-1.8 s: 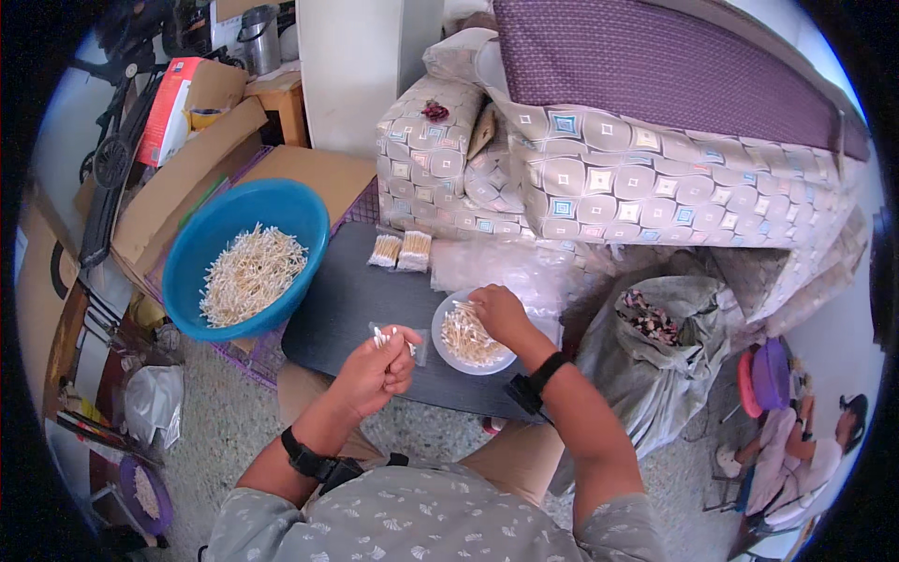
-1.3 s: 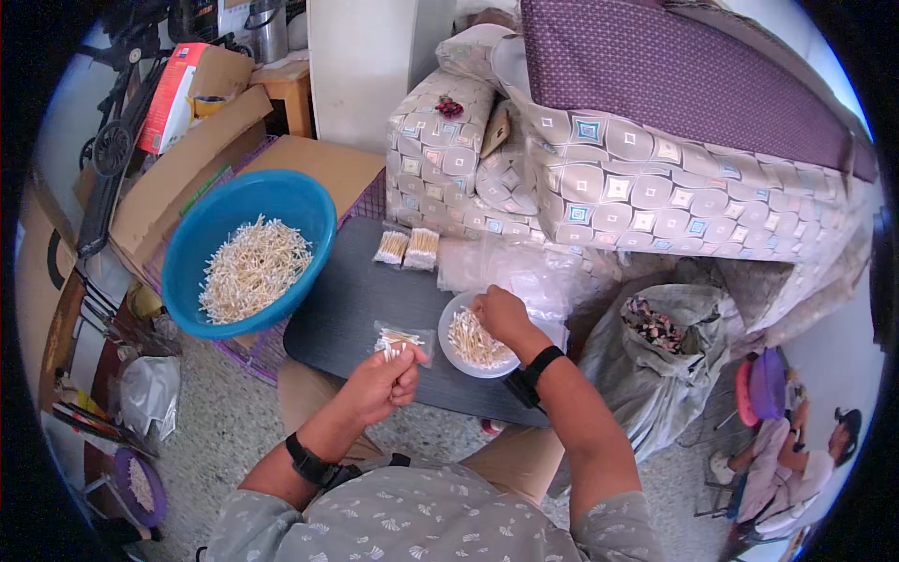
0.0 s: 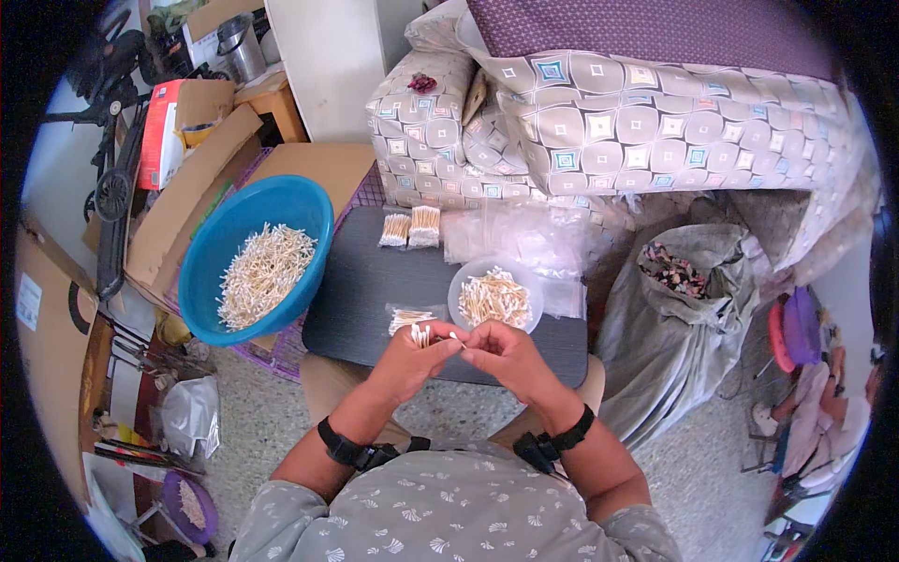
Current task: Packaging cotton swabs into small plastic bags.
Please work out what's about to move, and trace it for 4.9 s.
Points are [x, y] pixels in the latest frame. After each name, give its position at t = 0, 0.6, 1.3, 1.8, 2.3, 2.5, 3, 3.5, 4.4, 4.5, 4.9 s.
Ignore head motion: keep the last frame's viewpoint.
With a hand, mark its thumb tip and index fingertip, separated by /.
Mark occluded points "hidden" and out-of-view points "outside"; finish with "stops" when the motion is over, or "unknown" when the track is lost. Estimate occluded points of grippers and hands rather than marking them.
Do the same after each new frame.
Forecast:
bunch of cotton swabs: [420, 336] [415, 343] [429, 351] [418, 340] [413, 341] [421, 345] [430, 345] [415, 339] [417, 342] [417, 340] [427, 319]
wooden cotton swab: [458, 341] [461, 351] [473, 346] [461, 353] [456, 352] [459, 353] [455, 365] hidden hidden hidden hidden
wooden cotton swab: hidden hidden hidden hidden hidden hidden hidden hidden [514, 278] [521, 277] [488, 314]
left hand: [459, 342]/[464, 338] [457, 347]/[460, 343] [461, 362]/[465, 358] [455, 348]/[458, 345] [451, 347]/[456, 345] [457, 352]/[461, 349] [450, 345]/[464, 358] [429, 330]/[453, 343] [437, 342]/[456, 346] [439, 341]/[456, 344] [458, 322]/[465, 319]
right hand: [467, 352]/[469, 350] [474, 361]/[478, 358] [473, 356]/[477, 351] [465, 367]/[471, 364] [464, 371]/[468, 369] [464, 371]/[470, 369] [456, 376]/[464, 366] [523, 300]/[524, 289] [516, 283]/[515, 275] [519, 282]/[519, 276] [507, 312]/[506, 308]

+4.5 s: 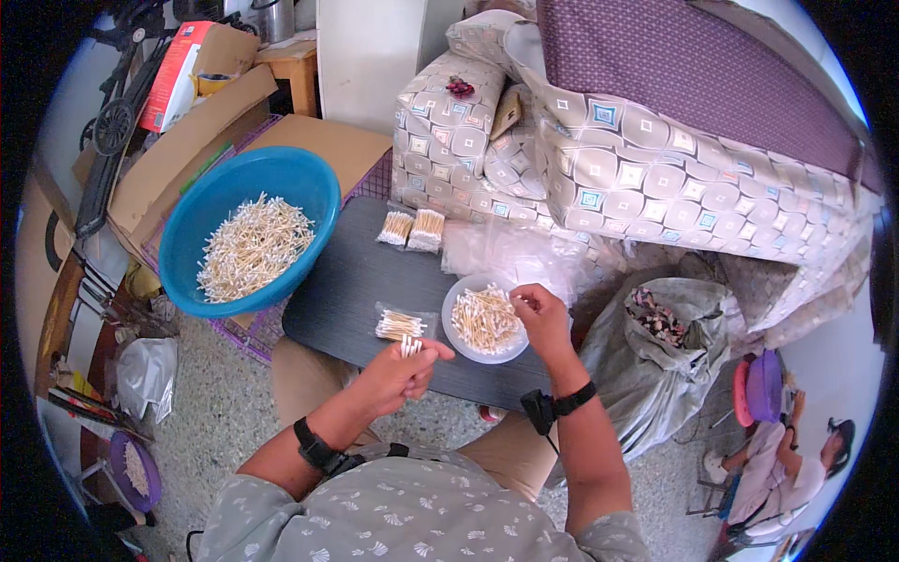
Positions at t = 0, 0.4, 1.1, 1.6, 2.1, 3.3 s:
bunch of cotton swabs: [410, 346] [423, 326] [414, 342] [416, 346] [423, 351] [427, 356]
wooden cotton swab: [517, 299] [484, 332] [469, 354] [476, 358] [468, 359] [445, 379]
left hand: [433, 351]/[448, 356] [455, 335]/[460, 332] [450, 354]/[453, 345] [451, 359]/[455, 353] [458, 368]/[457, 364] [454, 362]/[454, 370]
right hand: [514, 303]/[514, 298] [503, 333]/[503, 329] [478, 362]/[480, 356] [478, 363]/[479, 357] [468, 372]/[472, 368] [442, 387]/[452, 383]

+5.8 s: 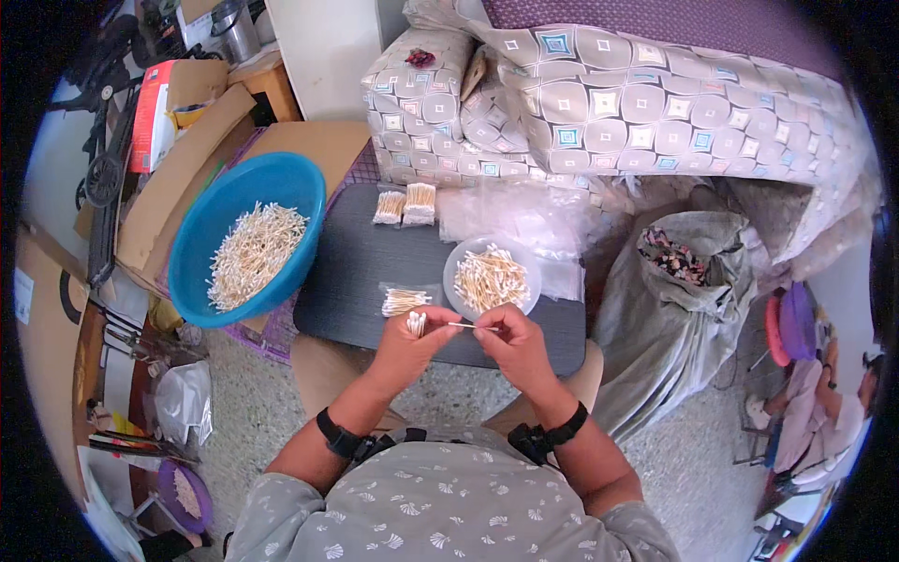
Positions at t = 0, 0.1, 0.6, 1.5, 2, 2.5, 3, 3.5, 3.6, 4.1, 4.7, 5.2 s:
wooden cotton swab: [472, 326] [473, 326] [478, 325] [456, 334] [455, 333] [443, 328] [439, 347] hidden hidden hidden hidden hidden
wooden cotton swab: hidden hidden hidden hidden hidden hidden hidden hidden hidden [530, 292] [466, 323] [471, 331]
right hand: [478, 333]/[480, 327] [479, 333]/[482, 326] [475, 329]/[475, 322] [460, 350]/[466, 347] [462, 349]/[467, 346] [457, 352]/[462, 348] [492, 335]/[497, 324] [515, 309]/[522, 298] [518, 307]/[523, 295] [534, 294]/[535, 286] [485, 330]/[487, 325] [480, 336]/[483, 331]

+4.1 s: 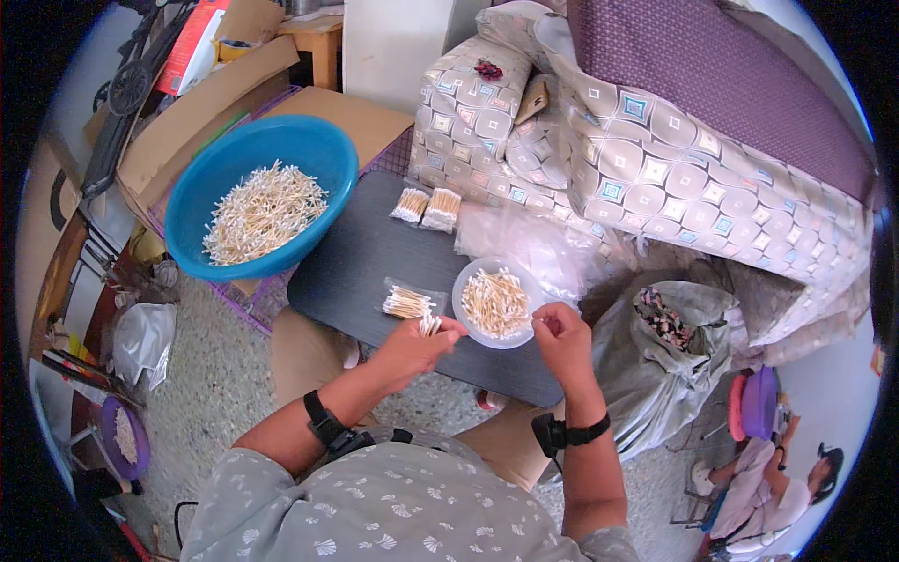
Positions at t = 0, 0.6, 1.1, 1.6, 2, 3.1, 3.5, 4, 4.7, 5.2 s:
wooden cotton swab: [534, 322] [471, 337] [474, 346] [474, 345] [462, 353] [449, 359] [441, 355] hidden hidden hidden
wooden cotton swab: hidden hidden hidden hidden hidden hidden hidden hidden [505, 296] [464, 334]
left hand: [456, 333]/[465, 335] [453, 336]/[457, 329] [453, 342]/[458, 334] [461, 354]/[459, 352] [458, 344]/[463, 341] [457, 344]/[460, 349] [446, 330]/[457, 345] [443, 324]/[459, 334] [447, 332]/[458, 332] [460, 332]/[462, 328]
right hand: [537, 324]/[539, 317] [488, 348]/[490, 344] [482, 353]/[486, 349] [470, 355]/[470, 350] [460, 367]/[465, 365] [447, 368]/[456, 365] [462, 361]/[469, 358] [520, 304]/[520, 296] [510, 302]/[511, 295] [468, 344]/[467, 343]

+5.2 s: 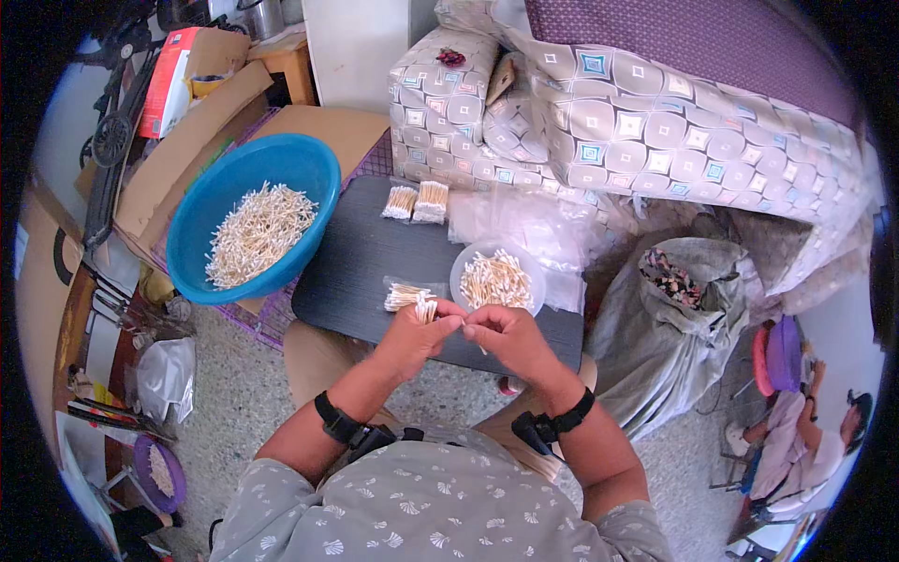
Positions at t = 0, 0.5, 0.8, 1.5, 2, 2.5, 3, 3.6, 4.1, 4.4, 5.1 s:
bunch of cotton swabs: [426, 309] [423, 318] [424, 320] [432, 329] [429, 323] [424, 321] [435, 324] stops
wooden cotton swab: [465, 322] [462, 335] [461, 333] [478, 334] [465, 341] [460, 335] [452, 346] hidden hidden hidden hidden
left hand: [460, 319]/[462, 316] [458, 327]/[459, 325] [457, 329]/[459, 328] [463, 341]/[464, 341] [463, 334]/[464, 332] [459, 330]/[461, 330] [457, 326]/[465, 337] [455, 323]/[469, 336] [454, 325]/[467, 332] [458, 328]/[471, 334] [461, 332]/[473, 338]
right hand: [470, 331]/[469, 330] [466, 353]/[472, 353] [467, 349]/[472, 350] [476, 340]/[481, 335] [467, 351]/[471, 346] [465, 351]/[469, 347] [452, 352]/[466, 340] [521, 288]/[523, 278] [508, 266]/[509, 262] stops

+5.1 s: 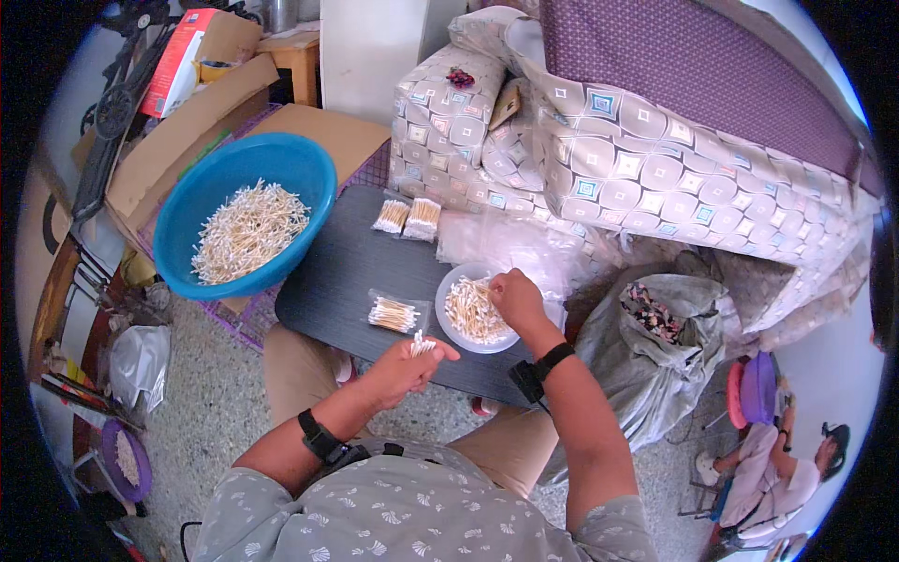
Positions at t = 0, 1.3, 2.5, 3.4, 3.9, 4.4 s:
bunch of cotton swabs: [421, 346] [402, 326] [418, 348] [401, 337] stops
wooden cotton swab: hidden [438, 336] [450, 343] [439, 352] stops
left hand: [443, 352]/[455, 358] [435, 336]/[433, 333] [449, 364]/[443, 365] [438, 348]/[442, 345] [437, 347]/[445, 344] [435, 340]/[442, 341]
right hand: [495, 290]/[495, 288] [445, 346]/[445, 346] [450, 359]/[452, 356] [442, 371]/[449, 370] [446, 369]/[453, 367] [449, 366]/[452, 366]

